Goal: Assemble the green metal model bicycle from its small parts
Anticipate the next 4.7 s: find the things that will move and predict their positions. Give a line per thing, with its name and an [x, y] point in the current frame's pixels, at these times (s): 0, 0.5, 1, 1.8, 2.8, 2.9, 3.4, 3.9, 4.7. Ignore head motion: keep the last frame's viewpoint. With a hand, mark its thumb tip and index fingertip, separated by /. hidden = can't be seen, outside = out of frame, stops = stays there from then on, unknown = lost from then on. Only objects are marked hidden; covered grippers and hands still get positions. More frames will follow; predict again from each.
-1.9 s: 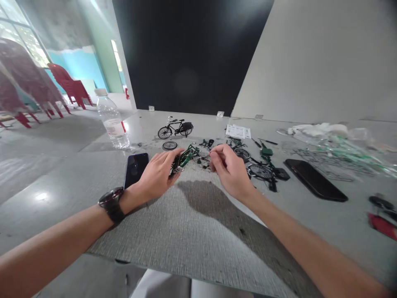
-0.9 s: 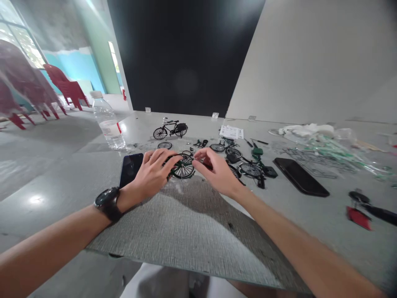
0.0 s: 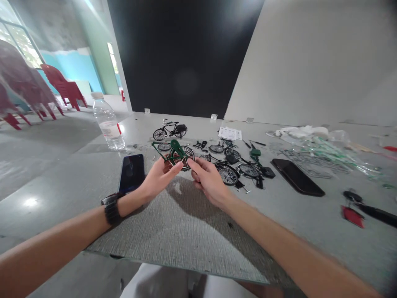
left hand: [184, 163]/[183, 164] [181, 162]/[176, 160] [179, 160]/[177, 159] [180, 161]/[176, 164] [181, 162]/[175, 165] [180, 162]/[176, 165] [181, 162]/[176, 166] [180, 163]/[175, 168] [182, 172]/[176, 176]
right hand: [187, 157]/[189, 167] [181, 164]/[183, 169] [181, 164]/[187, 162] [205, 146]/[200, 146] [204, 150]/[199, 151] [204, 150]/[199, 151] [205, 150]/[200, 151] [200, 153]/[197, 155] [190, 169]/[184, 169]

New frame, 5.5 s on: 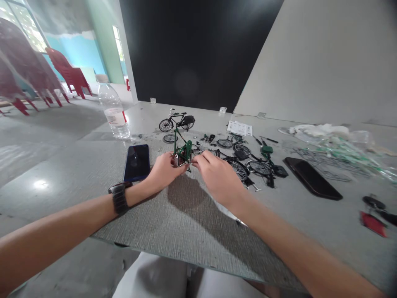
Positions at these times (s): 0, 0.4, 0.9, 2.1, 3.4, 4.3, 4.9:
green model bicycle frame with rear wheel: [183, 151] [182, 151] [183, 155] [183, 159] [186, 162] stops
left hand: [188, 165]/[178, 167] [187, 166]/[181, 166] [188, 167]/[186, 169] [190, 169]/[186, 172] [196, 175]/[192, 174] stops
right hand: [201, 166]/[195, 168] [204, 165]/[191, 162] [196, 162]/[197, 161] [200, 162]/[189, 157] [193, 160]/[197, 156] [195, 159]/[197, 155] [194, 161]/[200, 161]

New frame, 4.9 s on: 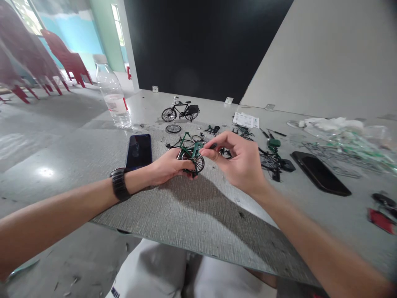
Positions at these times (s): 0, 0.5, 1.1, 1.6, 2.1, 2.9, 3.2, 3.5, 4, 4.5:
small black screwdriver: [209, 148] [204, 151] [211, 149] [210, 148] [210, 151] [220, 157] [217, 152] [223, 147] [217, 142] [211, 146]
right hand: [200, 151]/[207, 151] [209, 146]/[198, 147] [200, 149]/[209, 149] [206, 148]/[203, 150] [199, 151]/[208, 153] [199, 151]/[210, 153] [194, 151]/[210, 146] [203, 145]/[214, 142] [211, 141]/[211, 139] [205, 148]/[206, 146]

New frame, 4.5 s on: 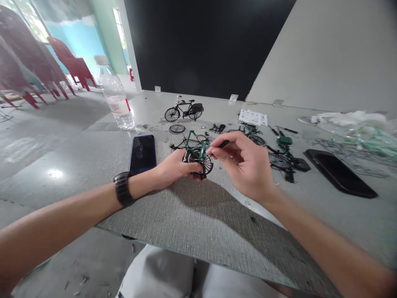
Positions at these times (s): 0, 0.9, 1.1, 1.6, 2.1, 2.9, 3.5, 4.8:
green model bicycle frame with rear wheel: [197, 153] [194, 153] [197, 149] [198, 146] [194, 142] [195, 156] [206, 180] [206, 183]
small black screwdriver: [219, 147] [219, 148] [239, 133] [224, 149] [228, 153] [234, 137] [232, 142] [219, 152]
left hand: [205, 167]/[204, 168] [204, 165]/[202, 165] [207, 161]/[205, 159] [206, 162]/[202, 157] [201, 143]/[195, 152] [193, 157]/[197, 145] [199, 167]/[200, 173] [195, 174]/[191, 180]
right hand: [212, 149]/[213, 147] [210, 149]/[212, 151] [234, 134]/[227, 135] [211, 156]/[217, 152] [208, 160]/[212, 158] [239, 130]/[226, 136] [227, 142]/[224, 143] [212, 152]/[215, 153]

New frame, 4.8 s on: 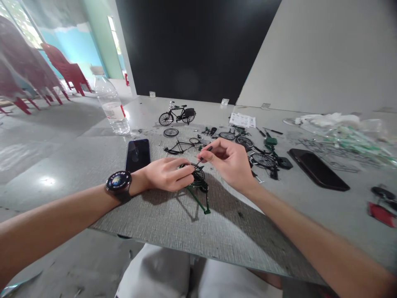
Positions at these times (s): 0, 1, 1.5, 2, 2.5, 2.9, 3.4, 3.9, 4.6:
green model bicycle frame with rear wheel: [197, 182] [198, 182] [197, 183] [194, 165] [184, 149] [184, 145] [187, 143] [194, 147] [191, 143]
small black screwdriver: [206, 153] [203, 154] [205, 153] [215, 148] [215, 154] hidden hidden hidden hidden
left hand: [187, 175]/[183, 180] [188, 175]/[184, 179] [187, 176]/[186, 181] [183, 160]/[186, 161] [193, 162]/[185, 147] [193, 155]/[183, 143] [192, 158]/[187, 150] [193, 158]/[192, 150] [193, 155]/[189, 143]
right hand: [199, 153]/[203, 155] [198, 152]/[201, 153] [196, 152]/[202, 154] [206, 148]/[205, 153] [199, 154]/[202, 159] [199, 154]/[195, 155] [196, 158]/[196, 153] [204, 145]/[201, 141] [200, 151]/[198, 143]

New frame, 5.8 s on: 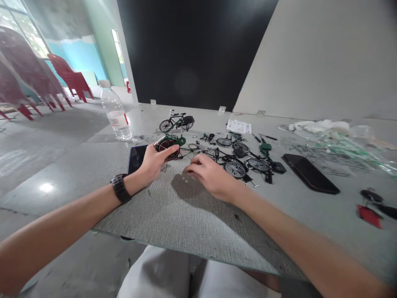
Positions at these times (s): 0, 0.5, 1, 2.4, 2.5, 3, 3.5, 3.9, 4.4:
green model bicycle frame with rear wheel: [172, 144] [173, 145] [173, 145] [180, 152] stops
left hand: [180, 146]/[176, 146] [181, 145]/[177, 147] [181, 146]/[177, 149] [188, 156]/[184, 154] [188, 156]/[185, 154] [188, 155]/[184, 156] [187, 155]/[183, 158] [187, 158]/[181, 159] [187, 158]/[183, 155]
right hand: [190, 173]/[185, 174] [186, 179]/[181, 174] [211, 133]/[203, 131] [198, 153]/[195, 148] [196, 154]/[194, 149] [197, 156]/[194, 152] [197, 156]/[192, 156] [190, 159]/[195, 157] [191, 158]/[198, 155]

